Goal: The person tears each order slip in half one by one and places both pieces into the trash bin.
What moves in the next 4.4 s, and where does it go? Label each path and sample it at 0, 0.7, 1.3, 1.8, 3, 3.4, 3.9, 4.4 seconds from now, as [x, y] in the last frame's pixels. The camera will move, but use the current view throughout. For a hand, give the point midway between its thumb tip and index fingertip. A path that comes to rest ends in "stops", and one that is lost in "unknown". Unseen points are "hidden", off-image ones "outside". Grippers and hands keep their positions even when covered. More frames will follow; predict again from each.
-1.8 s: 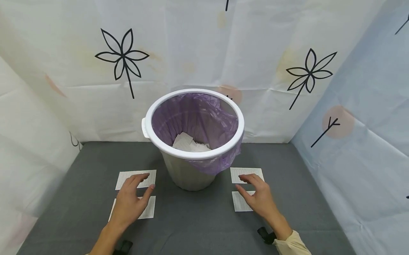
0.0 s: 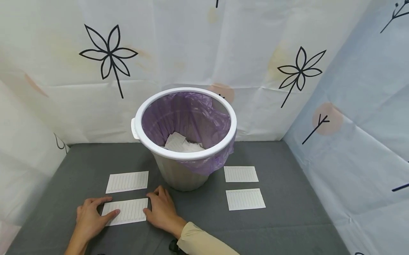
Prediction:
white lined order slip: [126, 212] [128, 214] [137, 207] [162, 204] hidden hidden hidden hidden
left hand: [111, 207] [113, 209] [119, 203] [145, 198] [186, 186] [191, 186] [193, 186] [194, 187]
right hand: [143, 204] [143, 205] [150, 203] [178, 199] [204, 183] [199, 184] [196, 185] [196, 187]

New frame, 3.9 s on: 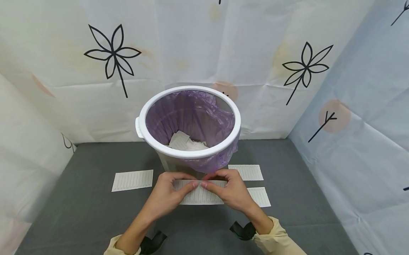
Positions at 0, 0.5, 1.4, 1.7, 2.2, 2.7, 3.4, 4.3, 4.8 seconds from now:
white lined order slip: [199, 193] [199, 195] [197, 200] [197, 198] [194, 194] [189, 194] [154, 181] [160, 111] [176, 96]
left hand: [198, 185] [199, 185] [197, 186] [195, 185] [192, 183] [187, 181] [153, 166] [161, 93] [181, 79]
right hand: [200, 184] [200, 186] [202, 188] [207, 186] [215, 182] [224, 179] [249, 152] [229, 80] [204, 69]

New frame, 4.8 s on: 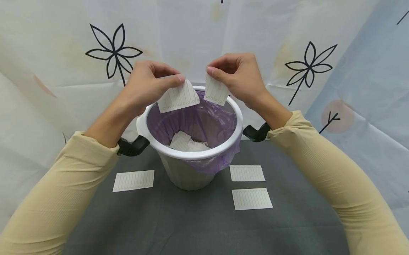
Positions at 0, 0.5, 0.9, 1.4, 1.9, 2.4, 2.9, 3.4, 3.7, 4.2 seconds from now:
white lined order slip: [178, 96] [188, 91] [189, 94] hidden hidden hidden hidden hidden hidden hidden
left hand: [183, 79] [189, 75] [190, 80] [186, 81] [187, 97] [195, 132] [201, 169] [213, 193] [218, 195] [232, 199]
right hand: [206, 69] [198, 72] [197, 76] [198, 78] [211, 92] [227, 123] [232, 159] [237, 177] [238, 178] [247, 183]

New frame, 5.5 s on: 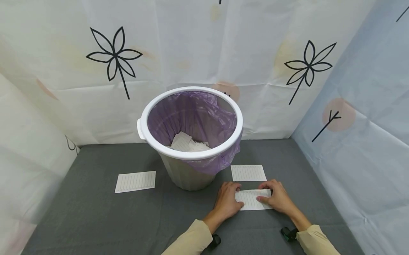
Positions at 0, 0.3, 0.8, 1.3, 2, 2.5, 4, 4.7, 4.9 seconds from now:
white lined order slip: [252, 200] [251, 202] [250, 193] [247, 193] [233, 193] [219, 193] [209, 189] stops
left hand: [241, 196] [243, 197] [243, 188] [242, 186] [231, 187] [216, 189] [205, 184] stops
right hand: [258, 196] [258, 193] [254, 187] [251, 187] [238, 187] [225, 187] [210, 183] stops

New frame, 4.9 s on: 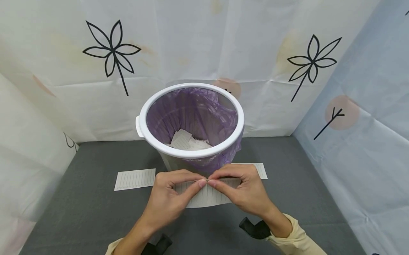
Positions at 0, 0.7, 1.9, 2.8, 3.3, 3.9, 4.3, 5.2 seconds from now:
white lined order slip: [207, 195] [203, 194] [177, 173] [165, 130] [171, 97] [179, 82] [176, 84] hidden
left hand: [205, 183] [204, 179] [176, 155] [169, 107] [178, 74] [188, 65] [185, 69] [184, 75]
right hand: [208, 184] [208, 182] [230, 164] [243, 107] [229, 74] [206, 60] [201, 65] [201, 72]

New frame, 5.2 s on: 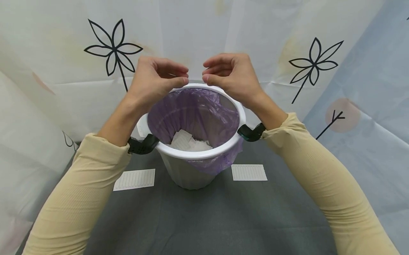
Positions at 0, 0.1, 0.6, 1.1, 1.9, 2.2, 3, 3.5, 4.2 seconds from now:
left hand: [186, 75] [186, 77] [178, 93] [174, 127] [173, 174] [170, 181] [144, 172] [128, 171] [127, 178]
right hand: [203, 72] [203, 73] [210, 96] [212, 133] [202, 182] [195, 194] [168, 200] [156, 200] [151, 200]

